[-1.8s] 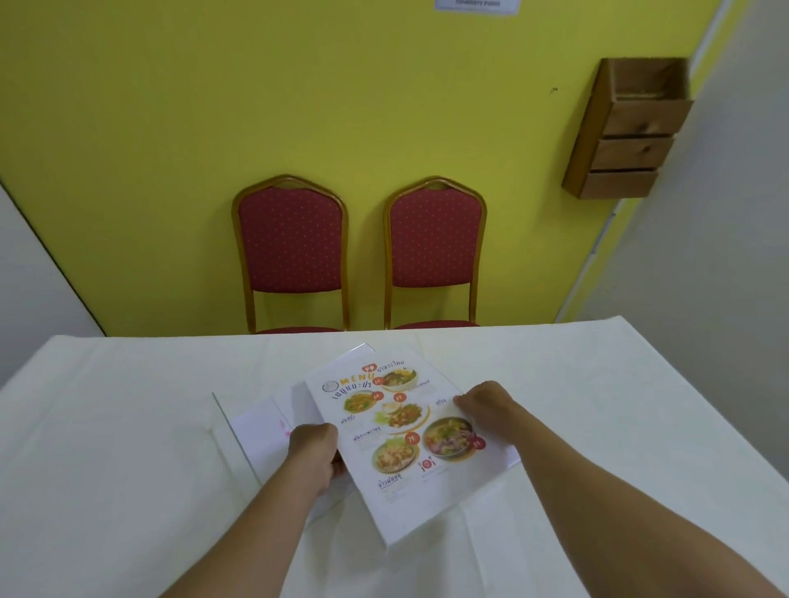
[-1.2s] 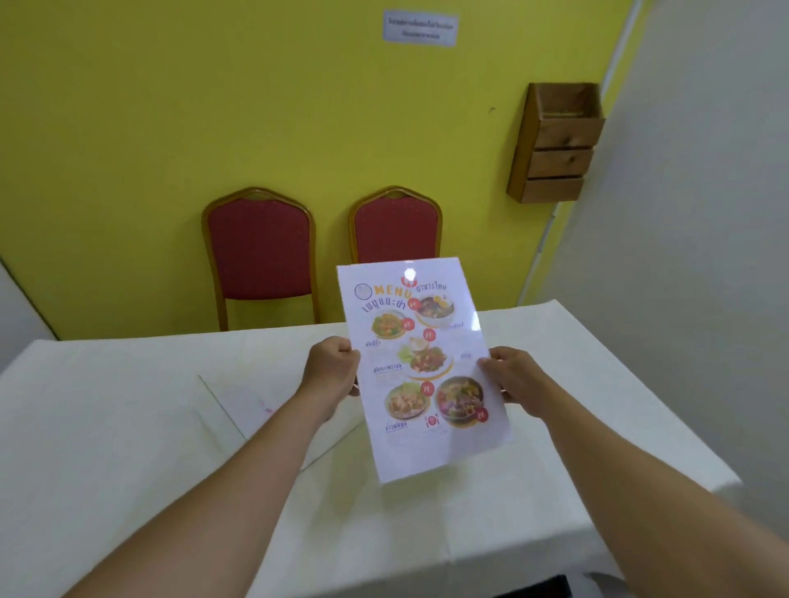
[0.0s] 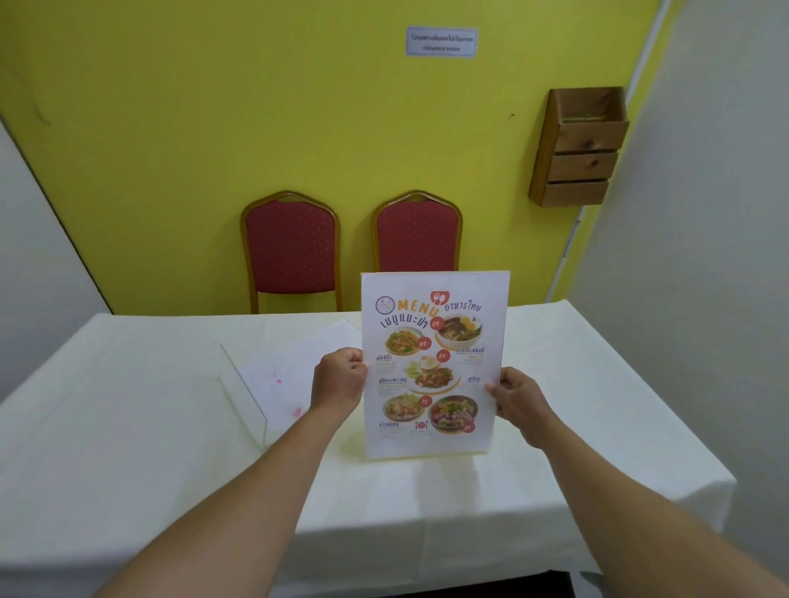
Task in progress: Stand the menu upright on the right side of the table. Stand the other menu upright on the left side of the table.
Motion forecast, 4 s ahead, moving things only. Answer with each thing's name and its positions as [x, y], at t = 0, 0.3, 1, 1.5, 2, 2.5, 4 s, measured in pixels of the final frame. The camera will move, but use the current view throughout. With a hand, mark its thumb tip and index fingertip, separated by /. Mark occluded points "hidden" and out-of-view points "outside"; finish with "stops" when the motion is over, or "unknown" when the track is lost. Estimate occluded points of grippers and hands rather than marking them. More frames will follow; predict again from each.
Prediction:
Chinese food menu stand: [300, 377] [300, 377] [300, 377] [300, 377] [300, 377] [303, 368] [256, 369]
left hand: [362, 369]/[369, 372] [362, 373]/[368, 379] [356, 375]/[360, 373] [251, 389]/[250, 393] [262, 374]/[257, 375] [322, 410]/[313, 389] [247, 419]/[241, 382]
right hand: [487, 386]/[484, 387] [487, 391]/[484, 393] [501, 405]/[505, 406] [362, 500]/[373, 508] [308, 369]/[308, 378] [339, 361]/[356, 358] [331, 330]/[343, 338]

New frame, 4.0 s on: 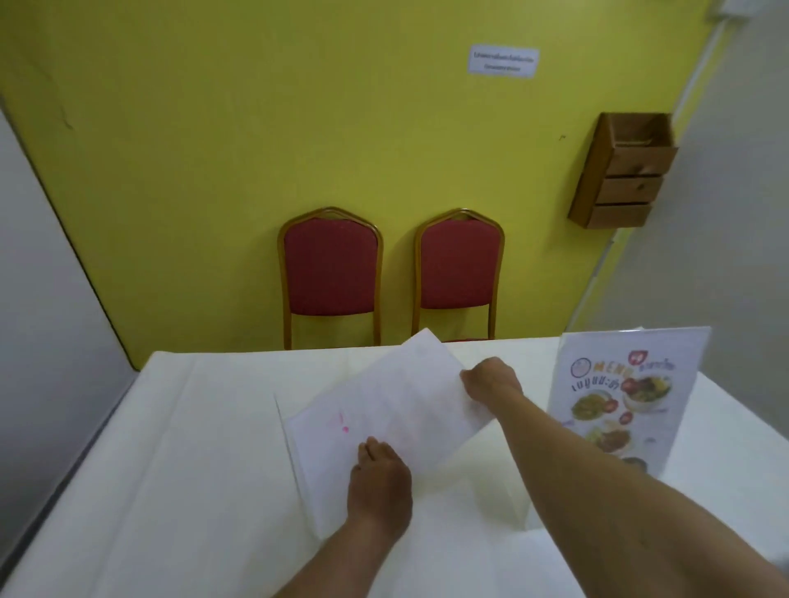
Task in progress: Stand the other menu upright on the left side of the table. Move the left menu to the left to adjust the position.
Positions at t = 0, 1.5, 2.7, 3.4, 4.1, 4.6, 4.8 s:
Chinese food menu stand: [385, 422] [419, 454] [430, 453] stops
left hand: [387, 485]/[368, 438] [328, 527]/[362, 498] [356, 484]/[358, 479] [331, 539]/[320, 531] outside [331, 572]/[325, 597] [336, 517]/[332, 547]
right hand: [472, 376]/[478, 383] [500, 461]/[497, 471] [500, 466]/[501, 477] [508, 512]/[521, 516] outside [558, 521]/[553, 495] [540, 478]/[544, 446]

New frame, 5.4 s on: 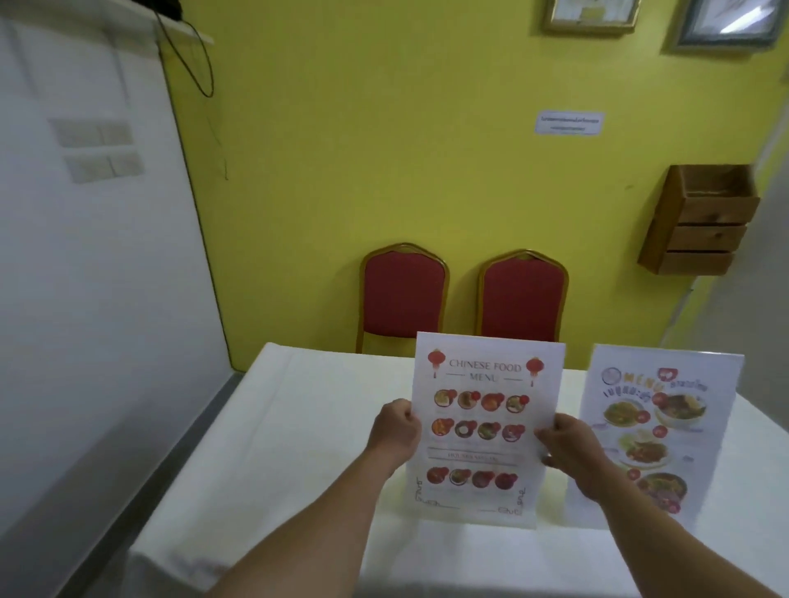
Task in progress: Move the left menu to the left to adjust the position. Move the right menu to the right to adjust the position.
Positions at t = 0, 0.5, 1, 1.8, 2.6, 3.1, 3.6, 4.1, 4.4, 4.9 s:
Chinese food menu stand: [478, 432] [426, 389] [345, 347] [319, 314] stops
left hand: [414, 412]/[423, 423] [358, 379]/[360, 389] [280, 341]/[289, 348] [267, 306]/[271, 313] [266, 308]/[271, 316] [269, 307]/[274, 313] [263, 334]/[263, 341] [362, 380]/[356, 390] [464, 428]/[458, 448] [562, 440]/[554, 433]
right hand: [541, 440]/[534, 434] [487, 396]/[483, 391] [395, 344]/[391, 346] [352, 308]/[350, 309] [349, 309]/[350, 311] [347, 310]/[349, 311] [369, 343]/[372, 350] [459, 433]/[462, 439] [593, 522]/[602, 530] [734, 488]/[733, 491]

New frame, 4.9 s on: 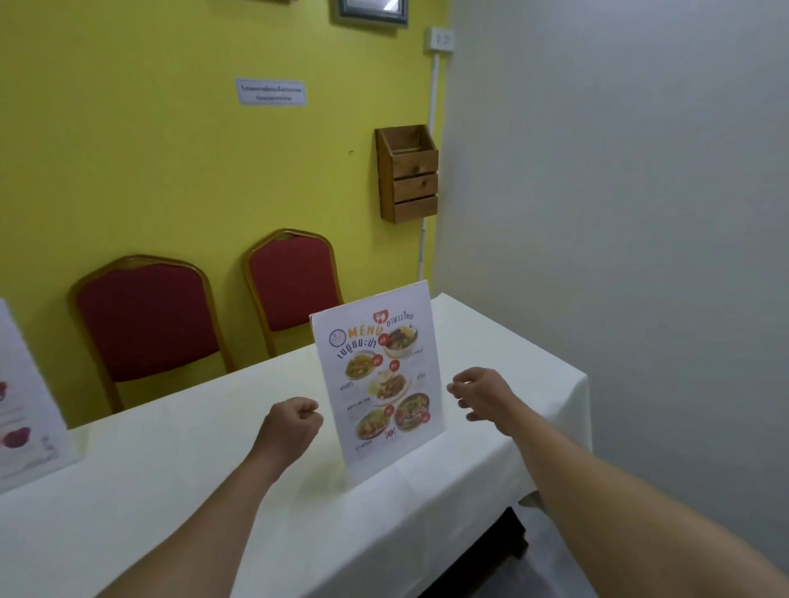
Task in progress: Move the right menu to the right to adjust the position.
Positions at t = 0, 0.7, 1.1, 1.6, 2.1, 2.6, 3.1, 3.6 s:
Thai food menu stand: [386, 383] [377, 385] [382, 376] [395, 333] [425, 296] [428, 277] stops
left hand: [317, 418]/[318, 410] [333, 422]/[333, 436] [341, 408]/[347, 409] [352, 357]/[352, 367] [394, 316]/[401, 320] [405, 294]/[407, 301] stops
right hand: [449, 385]/[451, 387] [427, 377]/[420, 370] [430, 371]/[427, 372] [441, 333]/[438, 333] [459, 297]/[457, 297] [457, 277]/[456, 275] [456, 279]/[457, 277] [455, 281]/[454, 283]

